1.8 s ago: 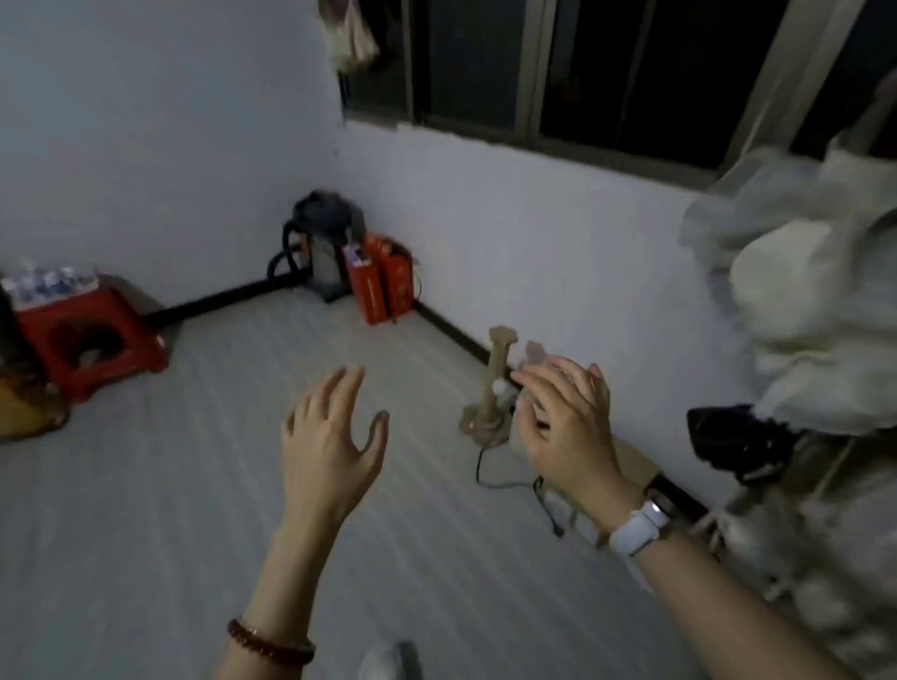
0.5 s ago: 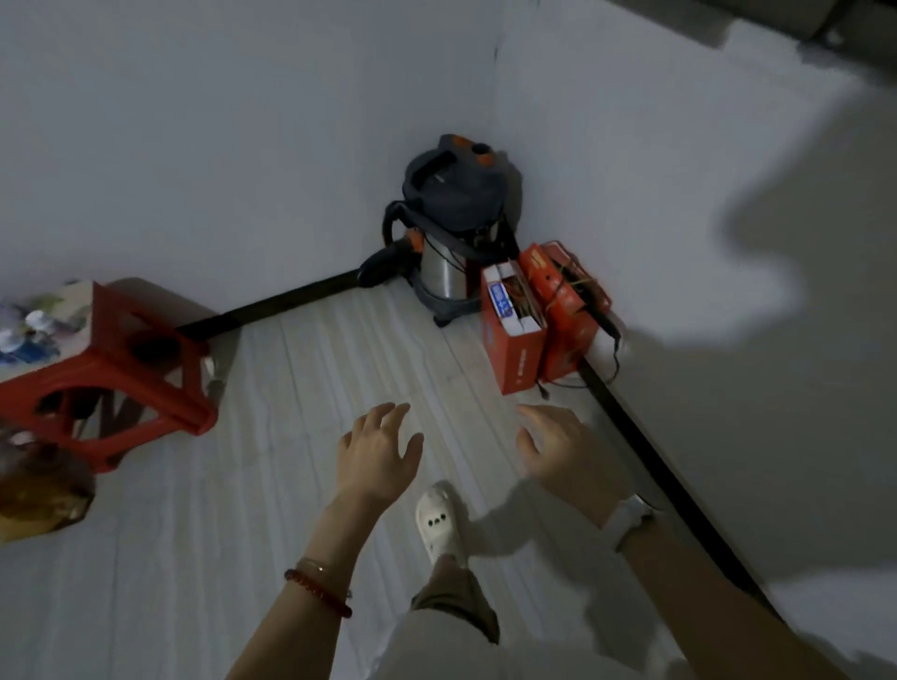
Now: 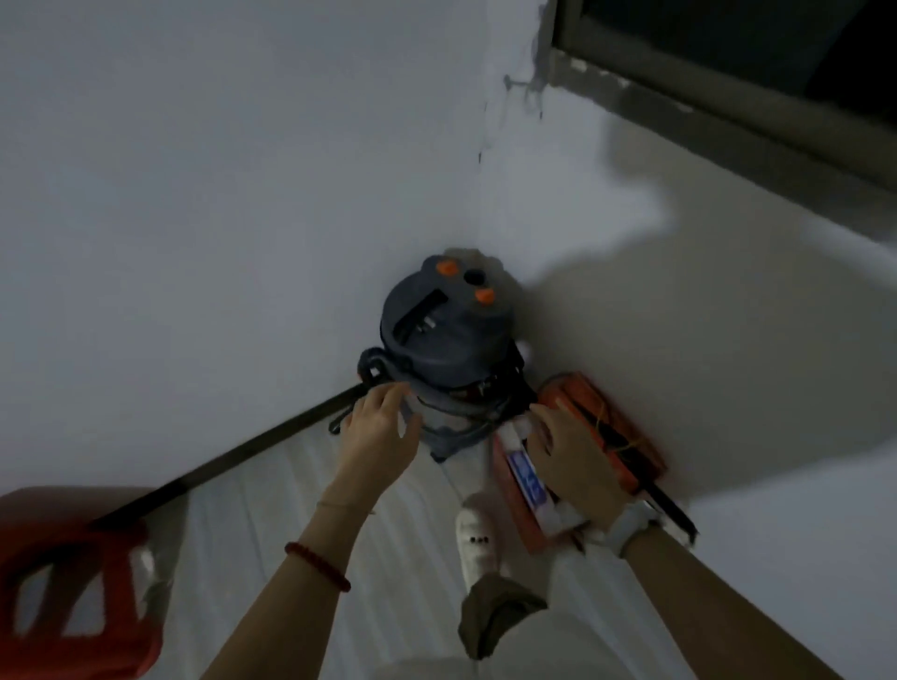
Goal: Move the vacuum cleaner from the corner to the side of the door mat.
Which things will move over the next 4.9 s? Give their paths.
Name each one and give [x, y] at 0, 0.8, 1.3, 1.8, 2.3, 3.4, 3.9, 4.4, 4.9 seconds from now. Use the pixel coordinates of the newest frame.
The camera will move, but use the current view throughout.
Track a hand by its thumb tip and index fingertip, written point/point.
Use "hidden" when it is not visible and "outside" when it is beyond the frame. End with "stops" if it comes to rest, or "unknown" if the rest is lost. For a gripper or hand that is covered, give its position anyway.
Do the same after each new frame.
grey canister vacuum cleaner with orange knobs: [448, 341] [448, 341] [455, 352] [427, 373] [387, 458] outside outside outside hidden
black vacuum hose with orange-collared nozzle: [370, 370] [370, 370] [370, 370] [343, 421] [283, 516] outside outside outside outside
left hand: [419, 415]/[401, 398] [389, 267]/[394, 260] [431, 277]/[447, 273] [404, 312]/[418, 303] [351, 402]/[367, 400] outside outside outside unknown
right hand: [526, 432]/[531, 407] [427, 302]/[444, 306] [421, 301]/[449, 306] [392, 326]/[418, 338] [339, 421]/[370, 436] outside outside unknown

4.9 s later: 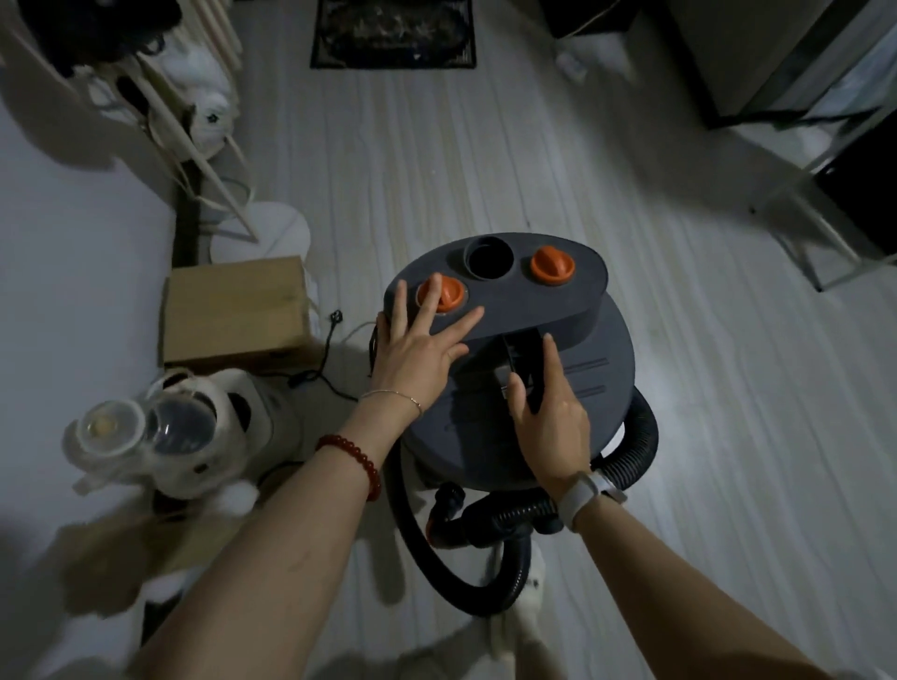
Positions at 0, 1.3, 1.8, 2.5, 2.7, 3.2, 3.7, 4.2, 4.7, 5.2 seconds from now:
grey canister vacuum cleaner with orange knobs: [507, 359] outside outside outside [654, 0] [710, 11] outside outside outside outside
black vacuum hose with orange-collared nozzle: [505, 516] [415, 47] outside [625, 31] [654, 49] [647, 49] [632, 12] [652, 18] [637, 17] [637, 17]
left hand: [460, 342]/[477, 299] outside outside outside outside outside outside outside outside outside
right hand: [510, 374]/[547, 326] outside outside outside outside outside outside outside outside outside

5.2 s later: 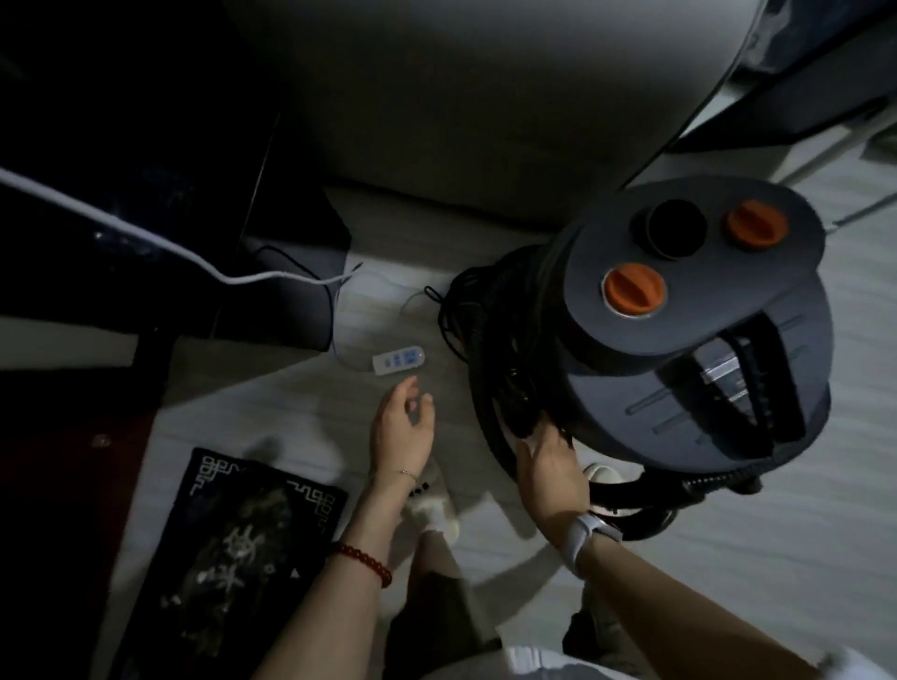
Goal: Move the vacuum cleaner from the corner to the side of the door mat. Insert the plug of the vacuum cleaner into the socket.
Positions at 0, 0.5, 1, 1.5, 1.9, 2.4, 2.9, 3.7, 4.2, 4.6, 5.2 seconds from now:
black power cord with plug: [521, 404] [509, 400] [493, 428] [439, 432] [427, 393] [405, 366] [411, 362] [415, 371] [415, 366] [414, 365] [407, 368]
left hand: [424, 393]/[415, 374] [465, 379]/[463, 313] [427, 390]/[428, 394] [330, 427]/[341, 427] [350, 394]/[353, 392] [363, 330]/[365, 322] [369, 339]/[370, 328] [362, 344]/[361, 335] [364, 345]/[363, 336] [366, 346]/[365, 337] [355, 345]/[354, 337]
right hand: [523, 433]/[544, 403] [514, 422]/[500, 391] [500, 439]/[482, 420] [438, 435]/[434, 420] [426, 396]/[418, 382] [415, 343]/[415, 346] [420, 348]/[422, 337] [422, 357]/[419, 349] [421, 351]/[421, 349] [425, 349]/[423, 348] [409, 358]/[413, 357]

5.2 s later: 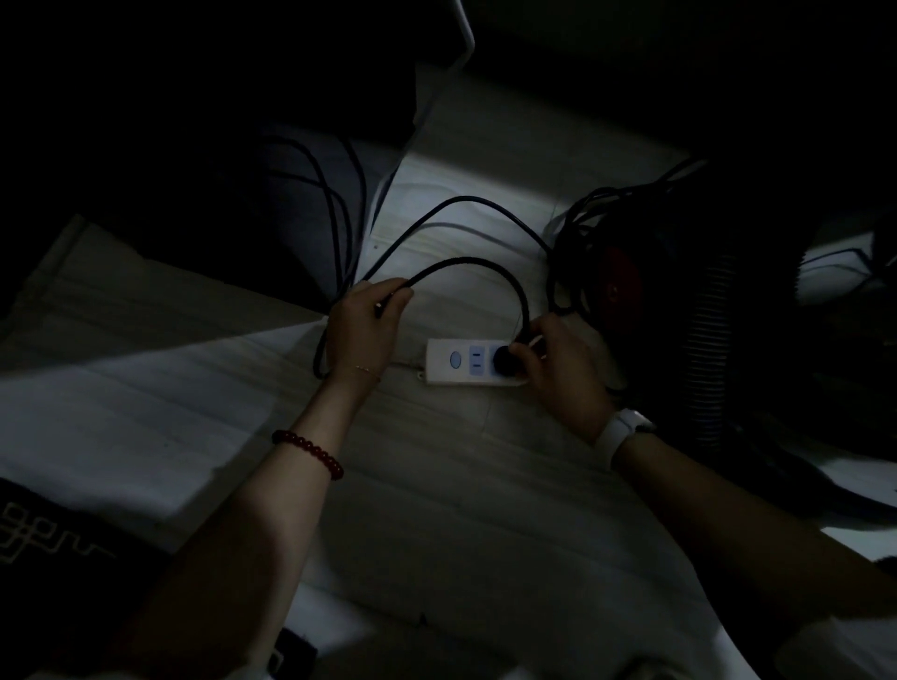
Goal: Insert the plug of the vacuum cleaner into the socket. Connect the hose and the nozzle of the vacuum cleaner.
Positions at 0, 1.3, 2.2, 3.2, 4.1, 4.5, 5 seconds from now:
left hand: [403, 290]/[402, 277] [386, 305]/[386, 302] unknown
right hand: [515, 338]/[522, 339] [497, 366]/[497, 349] unknown

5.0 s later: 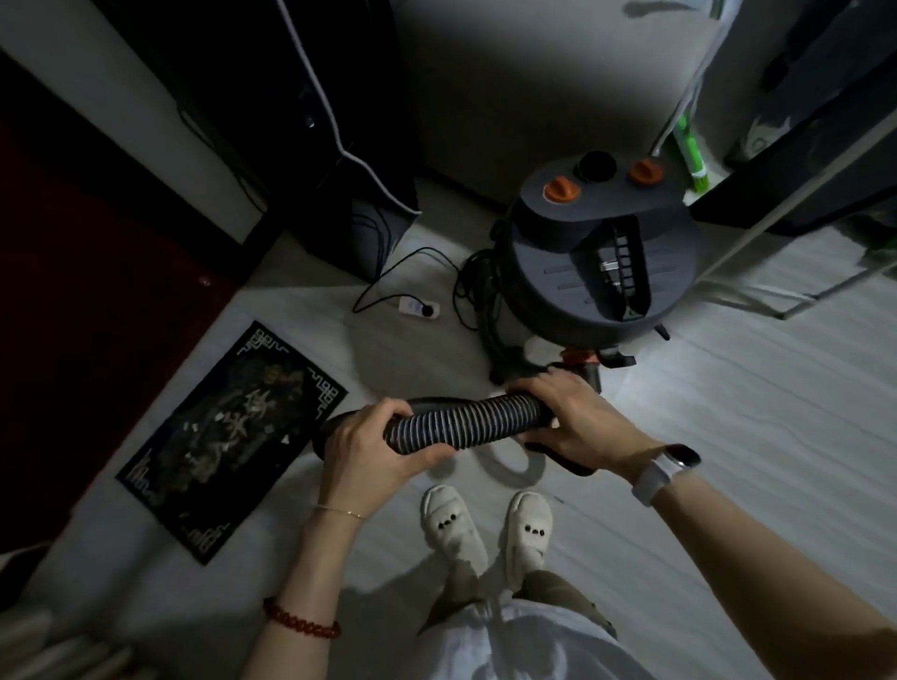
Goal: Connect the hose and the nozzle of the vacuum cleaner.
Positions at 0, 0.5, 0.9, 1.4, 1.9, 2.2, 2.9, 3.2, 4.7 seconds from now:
black vacuum hose with orange-collared nozzle: [462, 423] [403, 460] [372, 594] outside outside outside [272, 645] [253, 492] [513, 209]
left hand: [457, 443]/[410, 413] [390, 516]/[383, 526] outside/[366, 672] outside outside outside [297, 613]/[288, 606] [293, 500]/[279, 499] [525, 230]/[510, 228]
right hand: [515, 433]/[506, 389] [427, 421]/[430, 367] [343, 479]/[366, 473] outside outside outside [423, 648]/[406, 595] [390, 494]/[386, 457] [562, 185]/[552, 172]

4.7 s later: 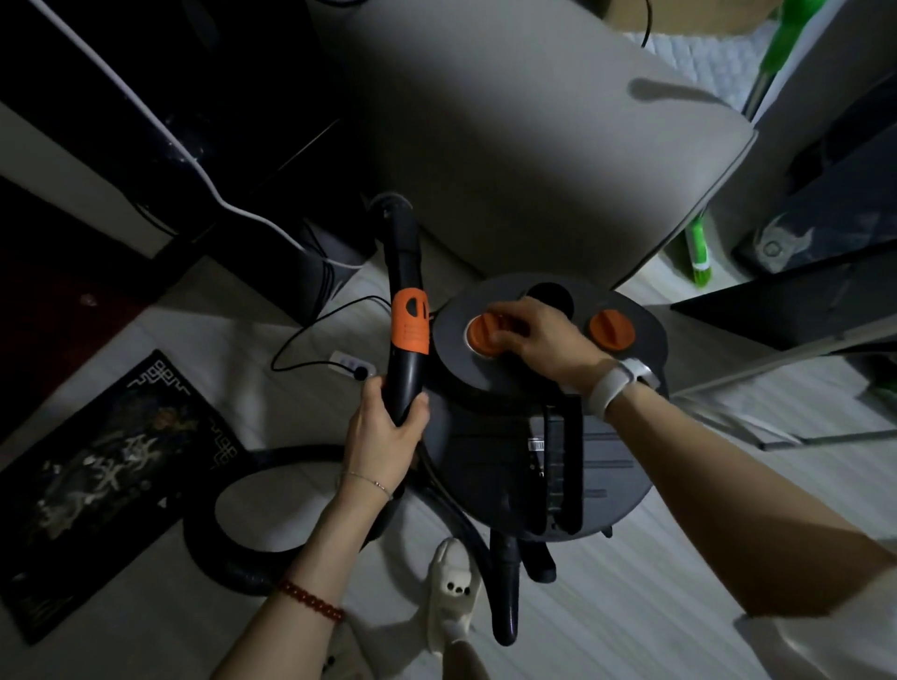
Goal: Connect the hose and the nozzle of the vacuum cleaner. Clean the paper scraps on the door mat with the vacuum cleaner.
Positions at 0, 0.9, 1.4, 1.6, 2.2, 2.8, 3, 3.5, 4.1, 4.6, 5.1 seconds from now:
black vacuum hose with orange-collared nozzle: [405, 365] [449, 359] [450, 362] [446, 364] [285, 470] outside outside outside outside [3, 622] [145, 545]
left hand: [422, 392]/[403, 384] [467, 391]/[442, 379] [466, 395]/[443, 381] [463, 397]/[443, 383] [309, 511]/[294, 509] outside outside outside outside outside [111, 555]/[124, 540]
right hand: [490, 332]/[484, 304] [595, 302]/[597, 290] [613, 310]/[641, 348] [613, 308]/[615, 344] [314, 417]/[312, 429] outside outside outside outside outside/[12, 653] [132, 566]/[150, 560]

